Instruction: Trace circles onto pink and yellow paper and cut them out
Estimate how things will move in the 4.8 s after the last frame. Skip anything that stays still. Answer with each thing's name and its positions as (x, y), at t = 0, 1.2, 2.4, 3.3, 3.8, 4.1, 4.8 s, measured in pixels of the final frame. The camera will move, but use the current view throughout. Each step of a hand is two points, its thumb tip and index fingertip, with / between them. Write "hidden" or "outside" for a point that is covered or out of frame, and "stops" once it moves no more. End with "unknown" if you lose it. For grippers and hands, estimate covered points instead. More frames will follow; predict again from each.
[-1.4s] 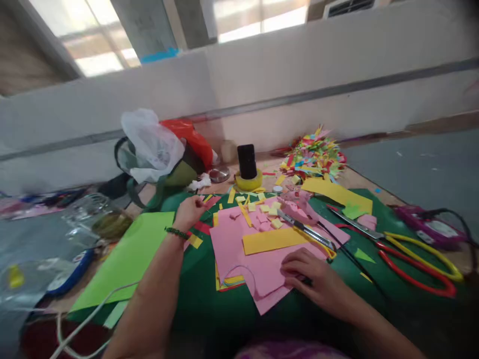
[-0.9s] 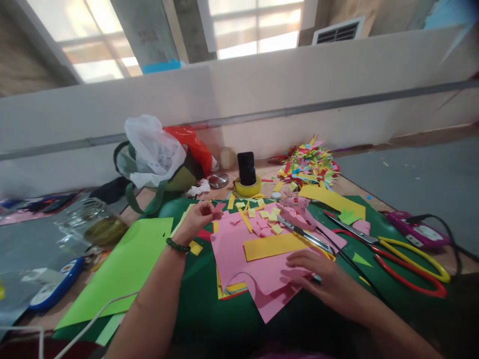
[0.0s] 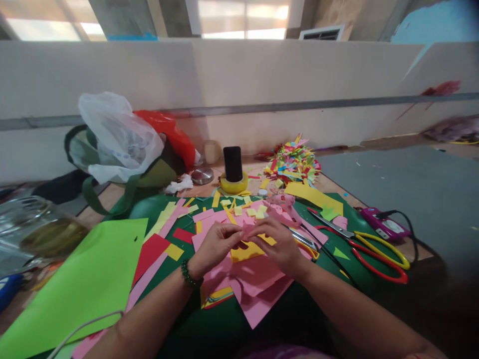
pink hot glue gun: (284, 204) (284, 204) (284, 204) (325, 205) (308, 232) (304, 235) (283, 245)
small pink paper strip: (245, 233) (252, 238) (249, 247) hidden hidden hidden hidden
left hand: (252, 234)/(249, 241) (258, 239)/(257, 248) (242, 246)/(245, 249) (250, 253)/(244, 262) (250, 251)/(251, 255) (251, 256)/(246, 264) (248, 257)/(244, 265)
right hand: (248, 234)/(248, 239) (249, 236)/(259, 239) (290, 210)/(300, 213) (311, 223)/(310, 217) (304, 249)/(298, 247) (302, 251)/(299, 253) (289, 258)/(285, 260)

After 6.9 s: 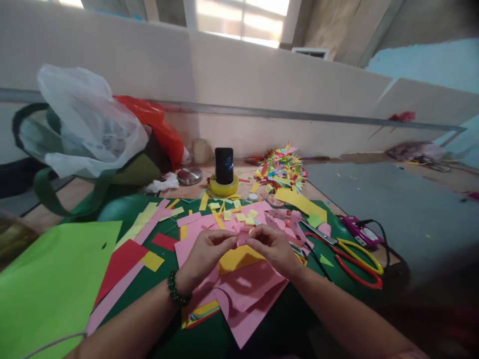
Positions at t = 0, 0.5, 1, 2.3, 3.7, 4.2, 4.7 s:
pink hot glue gun: (290, 217) (290, 217) (290, 217) (290, 217) (290, 217) (293, 219) (322, 233)
small pink paper strip: (242, 237) (245, 238) (245, 240) (253, 229) hidden hidden hidden
small pink paper strip: (189, 218) (189, 218) (189, 218) (196, 219) (248, 249) (244, 263) (240, 265)
left hand: (241, 238)/(239, 246) (241, 240)/(241, 250) (243, 243)/(245, 249) (196, 222)/(194, 218) (245, 247)/(246, 256) (239, 258)/(238, 261) (233, 261)/(236, 256)
right hand: (244, 239)/(250, 244) (246, 237)/(254, 241) (245, 239)/(254, 237) (256, 219)/(254, 210) (240, 246)/(248, 250) (287, 225)/(298, 230) (302, 241)/(295, 236)

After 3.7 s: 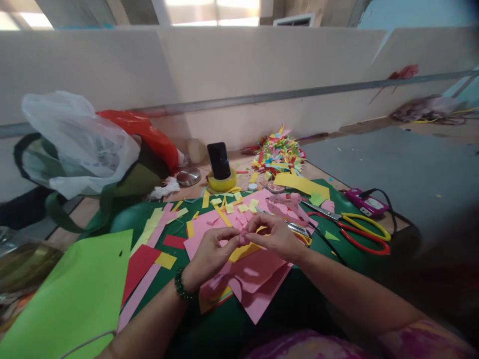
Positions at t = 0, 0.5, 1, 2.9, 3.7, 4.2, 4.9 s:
pink hot glue gun: (290, 201) (293, 202) (318, 210) (290, 200) stops
small pink paper strip: (242, 236) (245, 250) (243, 253) (227, 226) (231, 233) (238, 230) (241, 231)
left hand: (245, 235)/(248, 243) (244, 247)/(243, 249) (240, 250)/(242, 246) (231, 221)/(225, 224) (237, 224)/(231, 226) (242, 227)/(235, 227) (244, 231)/(241, 233)
right hand: (240, 235)/(249, 238) (287, 209)/(299, 212) (300, 221)/(294, 218) (291, 211)/(299, 218) (238, 248)/(237, 236) (240, 228)/(249, 233) (243, 226)/(252, 231)

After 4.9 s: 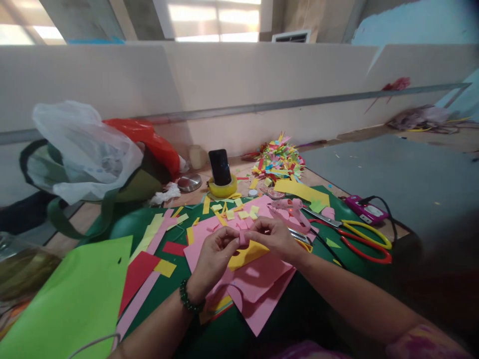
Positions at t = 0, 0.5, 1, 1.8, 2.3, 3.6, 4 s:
pale yellow paper strip: hidden hidden hidden (154, 226) (154, 225) (239, 251) (248, 258)
left hand: (246, 238)/(242, 240) (246, 241)/(244, 244) (250, 245)/(247, 246) (148, 236)/(145, 231) (153, 222)/(149, 226) (246, 247)/(238, 258) (241, 260)/(242, 261)
right hand: (244, 233)/(253, 238) (244, 234)/(249, 227) (252, 243)/(249, 231) (265, 204)/(259, 199) (272, 211)/(267, 209) (283, 231)/(290, 241) (290, 217)/(294, 217)

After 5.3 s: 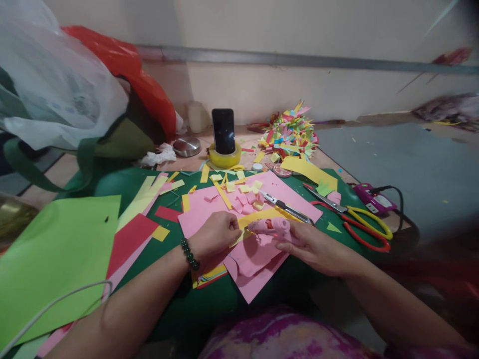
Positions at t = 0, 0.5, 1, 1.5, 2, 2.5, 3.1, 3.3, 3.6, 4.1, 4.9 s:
pink hot glue gun: hidden (326, 203) (298, 189) stops
pale yellow paper strip: (239, 237) (232, 238) (231, 205) (242, 215) (248, 213) (247, 215) (251, 220) (251, 222) (260, 201) (258, 207) (258, 207)
pale yellow paper strip: hidden hidden hidden (170, 186) (170, 186) (170, 186) (170, 186) (170, 186) (170, 186) (170, 186) (206, 203)
left hand: (236, 233)/(235, 237) (236, 230)/(232, 233) (238, 205)/(222, 207) (247, 212)/(235, 212) (250, 216)/(246, 219) (249, 218)/(247, 222) (252, 225)/(251, 225) (256, 227)/(251, 226) (171, 188)/(172, 190) (150, 196)/(148, 194) (173, 183)/(171, 187)

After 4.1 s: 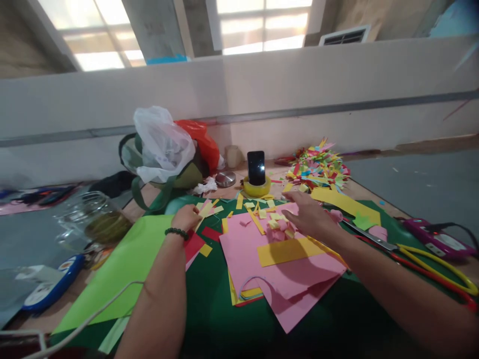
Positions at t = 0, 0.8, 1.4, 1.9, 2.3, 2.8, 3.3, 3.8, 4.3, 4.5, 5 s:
pink hot glue gun: (330, 216) (330, 216) (330, 216) (330, 216) (350, 208) (317, 255) (313, 254) (343, 246) (321, 213) stops
pale yellow paper strip: (213, 210) (243, 225) (281, 245) (279, 255) (278, 258) (277, 256) (276, 257) (276, 257) (258, 227) (262, 221) (257, 215)
left hand: (200, 217)/(198, 215) (217, 207)/(215, 210) (288, 255)/(287, 231) (275, 254)/(273, 258) (267, 256)/(266, 260) (267, 255)/(267, 261) (266, 255)/(266, 260) (268, 258)/(266, 259) (260, 228)/(254, 227) (265, 224)/(254, 221) (259, 218)/(252, 215)
right hand: (284, 210)/(281, 198) (299, 227)/(293, 225) (288, 245)/(281, 228) (342, 227)/(349, 234) (333, 216)/(334, 223) (311, 265)/(293, 250) (309, 266)/(294, 253) (329, 254)/(310, 245) (314, 215)/(324, 229) (325, 226)/(342, 240) (266, 218)/(266, 222)

